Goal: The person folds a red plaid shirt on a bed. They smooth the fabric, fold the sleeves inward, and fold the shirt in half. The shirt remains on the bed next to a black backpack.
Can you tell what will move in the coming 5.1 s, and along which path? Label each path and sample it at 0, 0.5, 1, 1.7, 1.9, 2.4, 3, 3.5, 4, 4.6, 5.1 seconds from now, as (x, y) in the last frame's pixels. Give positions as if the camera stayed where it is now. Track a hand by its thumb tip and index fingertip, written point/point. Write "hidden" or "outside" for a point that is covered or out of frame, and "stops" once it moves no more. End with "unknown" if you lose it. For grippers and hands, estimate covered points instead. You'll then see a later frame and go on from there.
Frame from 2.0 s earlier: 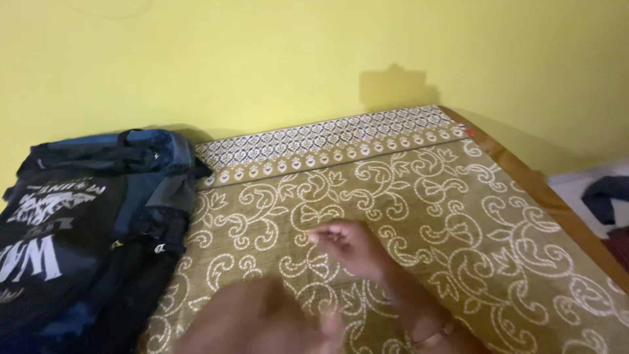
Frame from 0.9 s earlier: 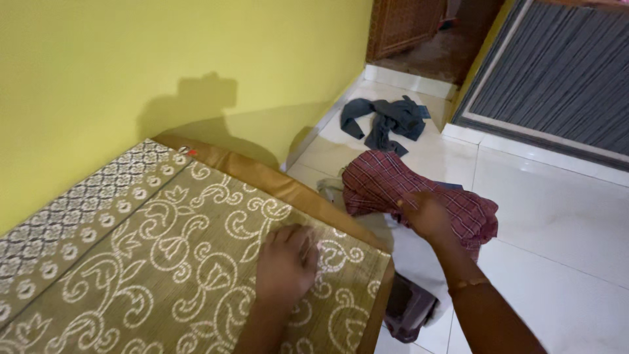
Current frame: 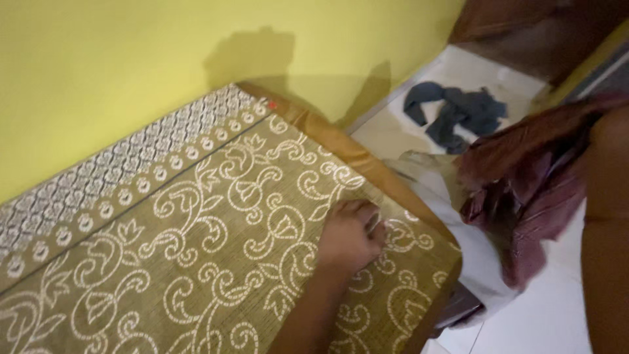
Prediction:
red plaid shirt: (475, 195) (390, 143) outside outside outside (25, 342) (55, 303) (61, 314) (34, 341) (38, 324) (27, 336)
left hand: (379, 223)/(374, 209) (205, 202)/(218, 192) outside outside outside outside unknown

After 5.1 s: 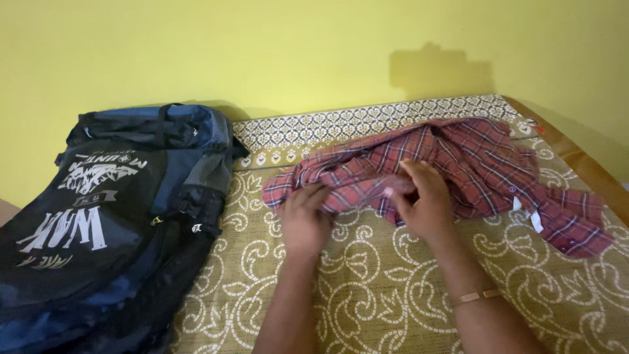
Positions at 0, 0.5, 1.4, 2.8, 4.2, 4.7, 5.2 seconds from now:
red plaid shirt: (432, 172) (437, 176) (417, 183) (394, 190) (401, 219) (477, 171) (362, 187)
left hand: (328, 206)/(324, 184) (293, 192)/(309, 184) (306, 201)/(238, 184) (228, 195)/(236, 179) (261, 198)/(261, 184) (340, 199)/(343, 190) (267, 195)/(217, 198)
right hand: (388, 194)/(400, 164) (395, 204)/(400, 176) (352, 243)/(365, 177) (451, 166)/(444, 160) (474, 239)/(491, 224) (550, 1)/outside (363, 169)/(366, 139)

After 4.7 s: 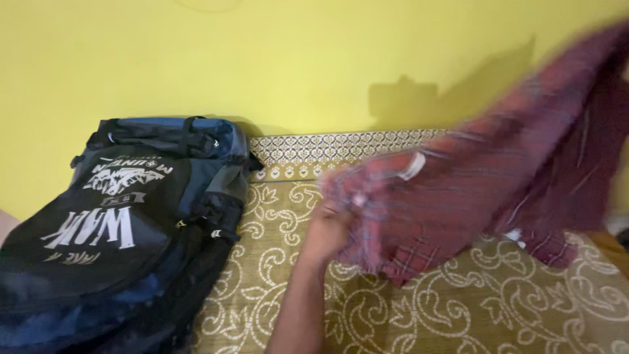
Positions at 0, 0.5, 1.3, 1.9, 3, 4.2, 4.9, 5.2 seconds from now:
red plaid shirt: (472, 182) (368, 197) (376, 190) (371, 187) (374, 185) (373, 207) (369, 196) (367, 194)
left hand: (349, 206)/(350, 199) (278, 202)/(231, 203) (374, 239)/(354, 192) (273, 200)/(251, 177) (310, 199)/(307, 198) (339, 258)/(344, 200) (325, 226)/(315, 204) (326, 228)/(318, 205)
right hand: (528, 50)/outside (369, 180)/(372, 154) (385, 204)/(382, 197) (465, 186)/(472, 165) (448, 210)/(455, 183) (418, 235)/(415, 193) (427, 219)/(425, 196) (420, 223)/(424, 198)

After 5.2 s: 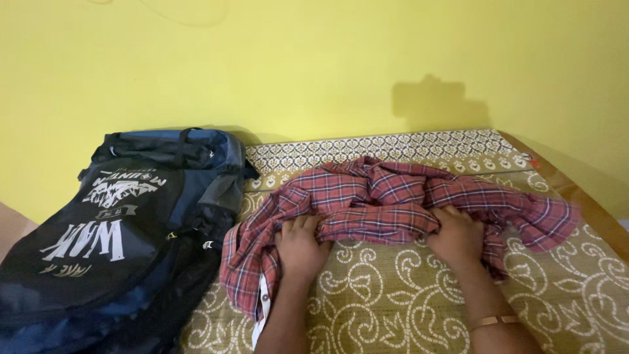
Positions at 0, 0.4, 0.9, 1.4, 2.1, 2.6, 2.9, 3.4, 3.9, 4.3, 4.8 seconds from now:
red plaid shirt: (371, 205) (373, 205) (371, 205) (371, 206) (373, 204) (373, 204) (373, 206) (371, 204) (366, 210) (355, 219) (362, 223)
left hand: (328, 241)/(320, 216) (329, 241)/(321, 216) (330, 239)/(320, 216) (330, 246)/(322, 216) (331, 244)/(323, 216) (331, 243)/(323, 216) (331, 242)/(323, 216) (331, 243)/(322, 215) (261, 215)/(257, 201) (178, 195)/(150, 202) (309, 274)/(323, 227)
right hand: (429, 236)/(433, 209) (431, 238)/(436, 210) (431, 239)/(437, 210) (430, 240)/(436, 211) (430, 238)/(436, 212) (432, 240)/(438, 210) (431, 239)/(436, 211) (429, 238)/(435, 208) (457, 237)/(439, 208) (458, 209)/(446, 191) (425, 269)/(420, 207)

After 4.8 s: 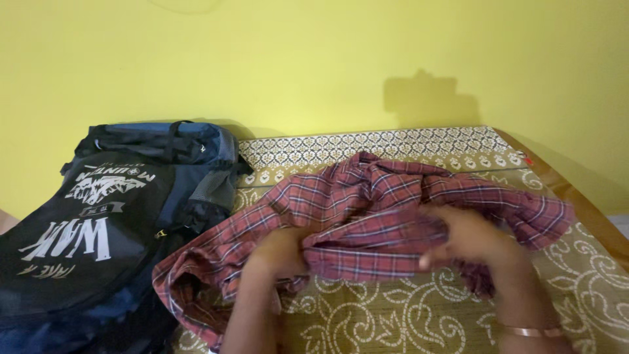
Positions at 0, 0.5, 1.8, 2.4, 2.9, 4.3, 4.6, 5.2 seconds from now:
red plaid shirt: (359, 221) (358, 226) (354, 105) (382, 226) (382, 220) (388, 239) (394, 236) (374, 226)
left hand: (306, 273)/(320, 226) (286, 253)/(286, 238) (133, 82)/(131, 65) (230, 338)/(242, 296) (243, 338)/(242, 334) outside (262, 265)/(236, 259) (324, 285)/(317, 254)
right hand: (422, 266)/(415, 205) (425, 258)/(433, 236) (551, 83)/(546, 70) (541, 285)/(527, 249) (550, 279)/(537, 249) (387, 259)/(389, 226) (388, 255)/(392, 222) (423, 265)/(423, 234)

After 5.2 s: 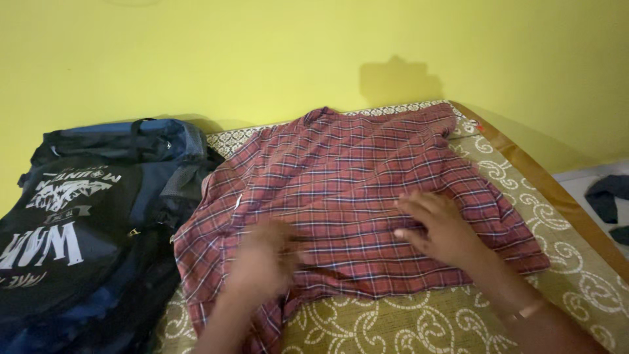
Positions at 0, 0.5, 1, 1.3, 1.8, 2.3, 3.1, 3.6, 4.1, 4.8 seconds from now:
red plaid shirt: (349, 202) (353, 201) (342, 204) (348, 203) (346, 138) (359, 196) (373, 208) (373, 214) (365, 210) (371, 201)
left hand: (303, 262)/(294, 233) (344, 280)/(333, 254) (257, 310)/(259, 265) (260, 312)/(268, 267) (194, 203)/(162, 168) (199, 302)/(194, 267) (200, 225)/(197, 228) (216, 202)/(216, 207) (209, 201)/(203, 183) (301, 225)/(279, 199)
right hand: (398, 235)/(396, 205) (445, 265)/(427, 243) (496, 256)/(489, 246) (483, 253)/(465, 249) (517, 116)/(513, 107) (510, 226)/(496, 201) (395, 219)/(389, 201) (330, 232)/(333, 205) (329, 228)/(332, 199) (327, 234)/(334, 197)

